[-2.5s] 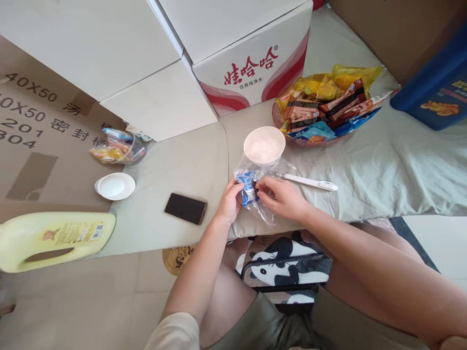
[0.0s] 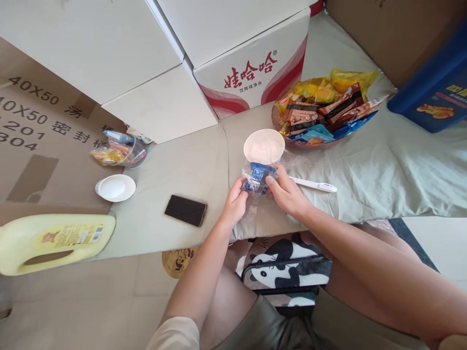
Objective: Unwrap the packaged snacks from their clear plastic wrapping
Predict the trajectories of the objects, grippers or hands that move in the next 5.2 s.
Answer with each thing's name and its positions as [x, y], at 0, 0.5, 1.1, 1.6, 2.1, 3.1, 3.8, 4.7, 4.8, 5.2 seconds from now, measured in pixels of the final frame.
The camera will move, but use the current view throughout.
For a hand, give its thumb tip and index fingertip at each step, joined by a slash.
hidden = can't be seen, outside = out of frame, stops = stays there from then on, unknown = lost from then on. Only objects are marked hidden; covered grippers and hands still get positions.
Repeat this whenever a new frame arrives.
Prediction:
blue snack packet: [259, 177] [258, 180] [263, 175] [310, 149] [372, 114] [328, 128] stops
clear plastic wrap sheet: [253, 194] [253, 196] [245, 184] [242, 184] [241, 183] [242, 188] [264, 194] [261, 197] [261, 194] [260, 193]
left hand: [250, 191]/[251, 177] [250, 184]/[255, 184] [239, 178]/[241, 183] [230, 174]/[230, 184] [229, 176]/[231, 183] [214, 176]/[225, 181] [226, 176]/[233, 176] [237, 179]/[237, 180] [220, 175]/[223, 178] [217, 179]/[204, 171]
right hand: [266, 179]/[264, 172] [260, 189]/[259, 182] [262, 184]/[263, 175] unknown

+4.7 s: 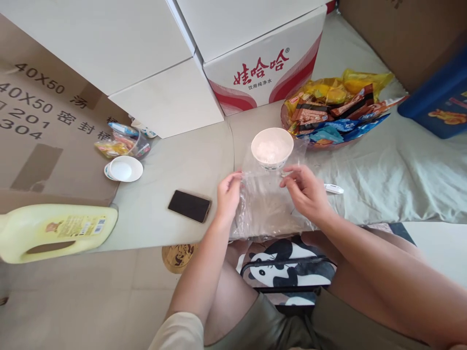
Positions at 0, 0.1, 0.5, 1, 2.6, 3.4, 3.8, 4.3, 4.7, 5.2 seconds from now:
clear plastic wrap sheet: [267, 194] [268, 192] [266, 191] [262, 194] [263, 195] [265, 198] [259, 199] [265, 213] [275, 265] [262, 199]
left hand: [243, 176]/[243, 177] [227, 172]/[229, 174] [224, 175]/[210, 167] [207, 177]/[201, 181] [216, 175]/[218, 177] [226, 177]/[228, 182] [212, 173]/[214, 181] [225, 176]/[222, 185] [232, 180]/[240, 184] [245, 177]/[259, 172]
right hand: [286, 179]/[283, 171] [296, 171]/[294, 164] [315, 157]/[318, 146] [317, 157]/[319, 159] [303, 168]/[300, 167] [298, 172]/[295, 169] [297, 175]/[297, 177] [284, 186]/[277, 195] [265, 240]/[269, 240] [273, 188]/[267, 188]

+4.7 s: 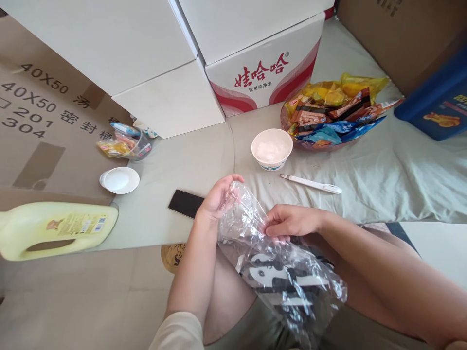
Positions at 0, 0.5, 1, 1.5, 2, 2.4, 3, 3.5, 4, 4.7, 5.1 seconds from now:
clear plastic wrap sheet: [274, 262] [261, 198] [259, 197] [265, 192] [265, 190] [265, 196] [267, 188] [267, 193] [267, 220] [267, 206] [259, 207]
left hand: [233, 180]/[240, 183] [245, 177]/[259, 172] [241, 176]/[243, 185] [253, 184]/[244, 169] [251, 181]/[248, 179] [249, 180]/[247, 178] [254, 183]/[252, 180] [251, 184]/[247, 183] [258, 193]/[256, 178] [263, 190]/[263, 182] [247, 180]/[252, 196]
right hand: [264, 238]/[268, 238] [272, 188]/[267, 188] [290, 178]/[287, 183] [277, 183]/[281, 164] [276, 181]/[280, 181] [279, 181]/[279, 184] [282, 174]/[282, 177] [284, 176]/[284, 184] [266, 210]/[269, 211] [270, 190]/[270, 193] [268, 191]/[270, 198]

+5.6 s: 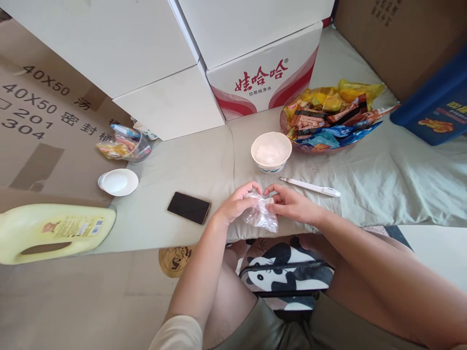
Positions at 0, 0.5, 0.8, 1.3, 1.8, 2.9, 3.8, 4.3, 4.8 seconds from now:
clear plastic wrap sheet: [260, 213] [261, 218] [267, 206] [236, 194] [271, 144] [272, 154] stops
clear plastic bowl: [134, 146] [134, 146] [134, 146] [134, 146] [134, 146] [134, 146] [146, 149] [170, 132] [206, 107]
plastic-wrapped yellow snack: [106, 149] [106, 149] [106, 149] [106, 149] [106, 149] [106, 149] [114, 152] [145, 156] [173, 161]
plastic-wrapped orange snack: [120, 147] [120, 147] [120, 147] [120, 147] [120, 147] [120, 147] [127, 143] [196, 174] [196, 174]
plastic-wrapped light blue snack: [124, 131] [124, 131] [124, 131] [124, 131] [124, 131] [124, 131] [134, 135] hidden hidden
left hand: [262, 201]/[259, 196] [266, 207]/[263, 198] [270, 202]/[264, 194] [232, 191]/[222, 188] [267, 142]/[271, 132] [188, 175]/[191, 175] [152, 152]/[151, 149] unknown
right hand: [265, 209]/[263, 198] [265, 213]/[263, 201] [270, 203]/[269, 190] [266, 202]/[263, 201] [265, 202]/[260, 202] [252, 211]/[252, 214] [246, 211]/[251, 216] [254, 215]/[255, 217] [262, 224]/[259, 226]

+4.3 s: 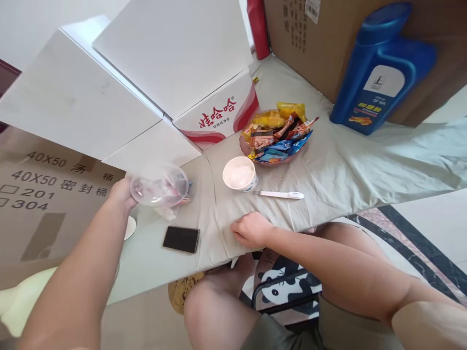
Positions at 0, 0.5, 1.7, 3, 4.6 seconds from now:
clear plastic bowl: [153, 177] [176, 152] [201, 164] stops
large bowl of snack packets: [277, 135] [277, 135] [289, 103] [277, 71] hidden
plastic-wrapped yellow snack: [138, 205] [163, 203] stops
right hand: [236, 234]/[239, 236] [242, 242]/[243, 243] [304, 146]/[299, 153] [278, 191]/[278, 198] [184, 209]/[171, 193]

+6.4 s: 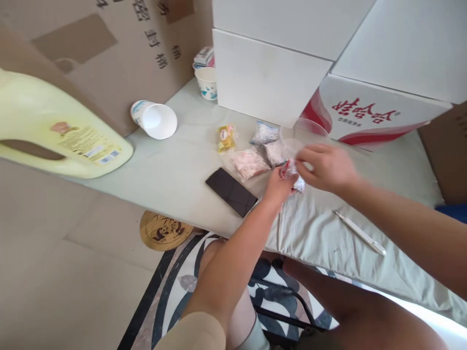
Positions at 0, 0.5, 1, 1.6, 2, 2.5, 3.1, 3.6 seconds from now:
empty white paper bowl with teal print: [155, 119] [155, 119] [253, 149] [388, 190] stops
white utility knife: [361, 233] [361, 233] [361, 233] [355, 224] [351, 200] [335, 197] [366, 207] [366, 207]
plastic-wrapped red snack: [293, 177] [291, 181] [290, 184] [319, 192] [326, 189] [339, 186] [357, 207] [348, 206]
right hand: [297, 163]/[298, 166] [156, 160]/[145, 140] unknown

